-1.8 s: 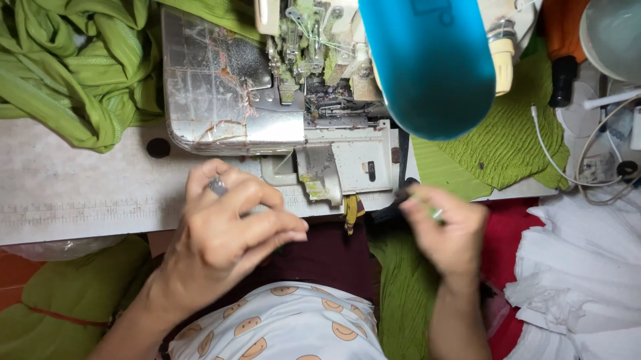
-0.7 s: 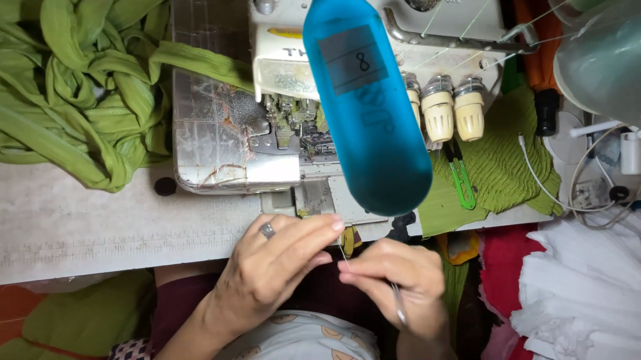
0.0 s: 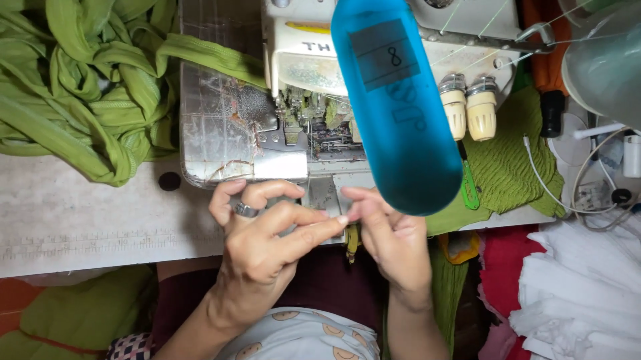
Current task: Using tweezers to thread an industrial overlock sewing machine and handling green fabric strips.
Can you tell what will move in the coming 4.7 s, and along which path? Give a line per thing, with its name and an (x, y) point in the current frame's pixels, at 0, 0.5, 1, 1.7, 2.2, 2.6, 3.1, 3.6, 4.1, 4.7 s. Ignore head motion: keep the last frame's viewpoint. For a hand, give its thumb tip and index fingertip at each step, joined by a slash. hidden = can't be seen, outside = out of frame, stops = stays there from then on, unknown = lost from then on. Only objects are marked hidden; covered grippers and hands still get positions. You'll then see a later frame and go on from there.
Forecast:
metal tweezers: (370, 227) (368, 201) (388, 217) (416, 214) (438, 211) (433, 241) (408, 219) (402, 219) (372, 165) (379, 163)
pale green thread: (309, 182) (333, 213) (330, 221) (351, 207) (335, 207) (349, 203) (339, 179) (330, 182) (328, 131) (327, 133)
left hand: (316, 220)/(343, 224) (329, 214)/(324, 206) (321, 214)/(335, 199) (332, 206)/(339, 211) (334, 208)/(334, 207) (330, 200)/(337, 200) (336, 190)/(345, 191) (336, 193)/(344, 197) (300, 256)/(305, 236) (205, 198)/(218, 207)
right hand: (360, 204)/(343, 196) (361, 206)/(319, 238) (334, 222)/(336, 226) (382, 201)/(344, 206) (436, 199)/(378, 193) (444, 250)/(430, 236) (389, 215)/(406, 207) (383, 214)/(404, 214) (353, 160)/(361, 160) (355, 156)/(366, 152)

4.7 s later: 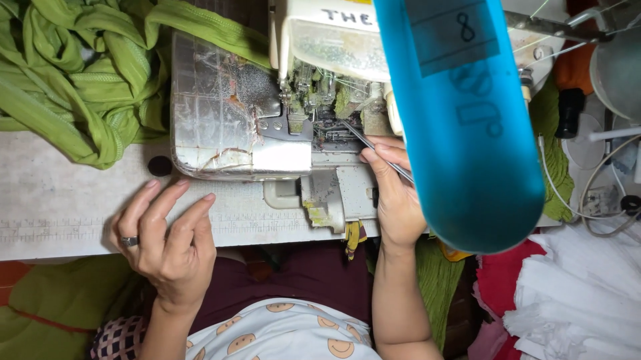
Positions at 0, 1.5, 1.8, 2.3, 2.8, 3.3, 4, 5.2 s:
metal tweezers: (391, 161) (378, 150) (357, 132) (347, 130) (349, 128) (354, 127) (351, 126) (420, 174)
right hand: (364, 151)/(377, 148) (359, 150)/(371, 146) (356, 150)/(374, 144) (365, 160)/(372, 140) (407, 166)/(376, 141) (359, 140)/(369, 132) (366, 142)/(384, 128) (381, 147)/(379, 151)

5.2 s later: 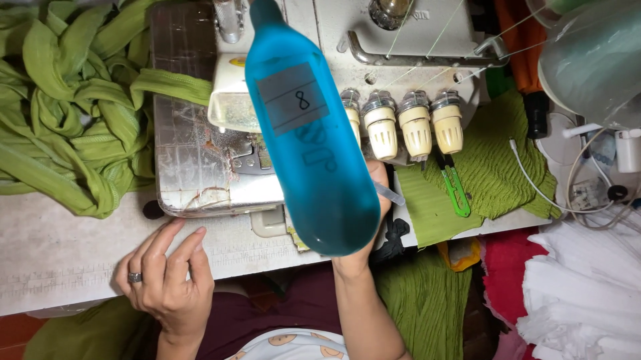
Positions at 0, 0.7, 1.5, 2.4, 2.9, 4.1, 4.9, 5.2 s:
metal tweezers: (387, 192) (384, 197) (381, 199) (403, 252) hidden (356, 247) (410, 283) (374, 259)
pale green thread: hidden hidden hidden (320, 265) (320, 279) (343, 286) (353, 289) hidden
left hand: (188, 230)/(202, 233) (203, 233)/(214, 238) (201, 232)/(215, 238) (300, 270)/(309, 261) (337, 328)/(346, 324) (366, 333)/(350, 342) (332, 314)/(343, 313) (313, 276)/(343, 268)
right hand: (348, 171)/(347, 176) (342, 173)/(343, 179) (343, 177)/(345, 185) (409, 248)/(403, 253) (463, 90)/(455, 81) (313, 246)/(311, 241) (360, 258)/(359, 256) (338, 247)/(346, 252)

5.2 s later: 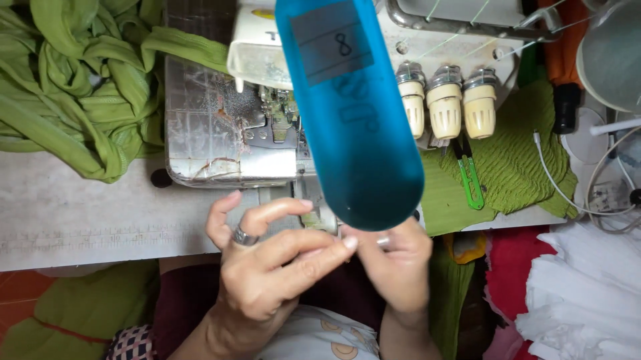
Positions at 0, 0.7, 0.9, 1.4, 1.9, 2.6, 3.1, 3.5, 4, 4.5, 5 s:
metal tweezers: (384, 242) (405, 238) (411, 237) (420, 247) (429, 253) (426, 245) (422, 237) (423, 235) (425, 240) (416, 179) (376, 166)
left hand: (324, 251)/(355, 247) (319, 223)/(327, 223) (314, 227)/(328, 225) (330, 238)/(346, 231) (324, 220)/(332, 221) (326, 202)/(326, 211) (329, 206)/(329, 215) (333, 203)/(333, 213) (332, 206)/(338, 195) (326, 246)/(314, 203) (215, 221)/(199, 217)
right hand: (348, 227)/(355, 232) (340, 234)/(328, 259) (344, 233)/(333, 242) (354, 245)/(360, 231) (508, 251)/(433, 247) (396, 238)/(408, 227) (387, 225)/(404, 215) (386, 223)/(404, 217) (388, 225)/(404, 220) (386, 172)/(396, 167) (341, 151)/(361, 152)

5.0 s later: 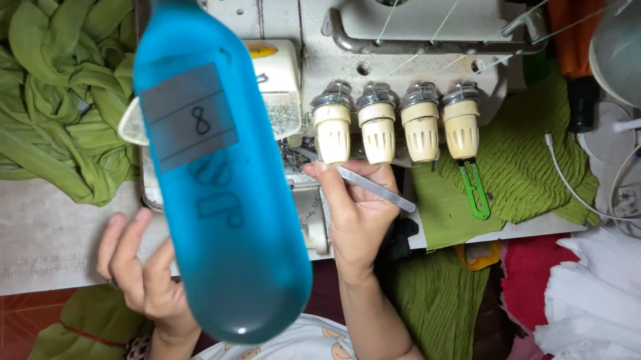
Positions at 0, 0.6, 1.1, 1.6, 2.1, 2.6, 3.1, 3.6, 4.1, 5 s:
metal tweezers: (361, 181) (366, 179) (365, 183) (368, 186) (368, 185) (365, 185) (381, 207) (384, 213) (380, 227) (364, 199)
pale green thread: hidden hidden hidden hidden hidden hidden (307, 190) (309, 214) hidden hidden
left hand: (193, 244)/(176, 241) (197, 225)/(189, 220) (199, 224)/(190, 220) (200, 225)/(190, 221) (197, 225)/(189, 222) (196, 224)/(188, 222) (203, 250)/(188, 234) (210, 224)/(287, 189) (228, 216)/(273, 178) (261, 249)/(285, 179)
right hand: (323, 166)/(343, 167) (322, 164)/(340, 151) (322, 169)/(336, 156) (322, 167)/(329, 166) (321, 168)/(332, 156) (319, 167)/(330, 159) (346, 205)/(361, 199) (360, 217)/(378, 211) (348, 229)/(364, 221) (323, 180)/(344, 184)

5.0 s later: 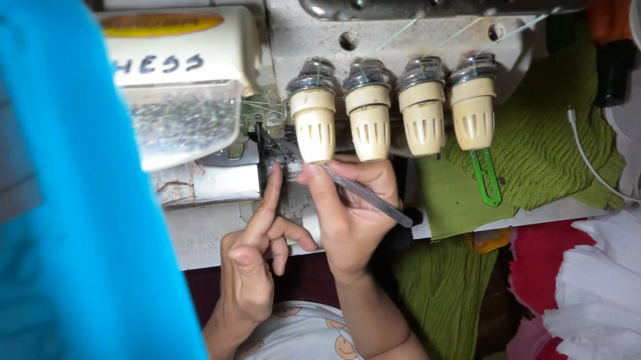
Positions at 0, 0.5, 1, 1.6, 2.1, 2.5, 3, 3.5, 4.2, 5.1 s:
metal tweezers: (359, 190) (394, 214) (364, 179) (359, 176) (365, 175) (364, 175) (361, 179) stops
pale green thread: hidden (289, 201) (272, 155) (268, 159) (271, 161) (274, 163) (276, 173) (276, 173) (272, 172) (281, 184)
left hand: (238, 253)/(273, 168) (301, 229)/(267, 176) (303, 217)/(305, 185) (303, 214)/(303, 180) (300, 214)/(301, 180) stops
right hand: (313, 169)/(336, 174) (366, 217)/(389, 210) (322, 164)/(338, 162) (315, 165)/(335, 161) (316, 158)/(331, 159) (321, 159)/(334, 156) (321, 163)/(338, 163) (321, 167)/(337, 167) (312, 165)/(329, 165) (318, 161)/(334, 172)

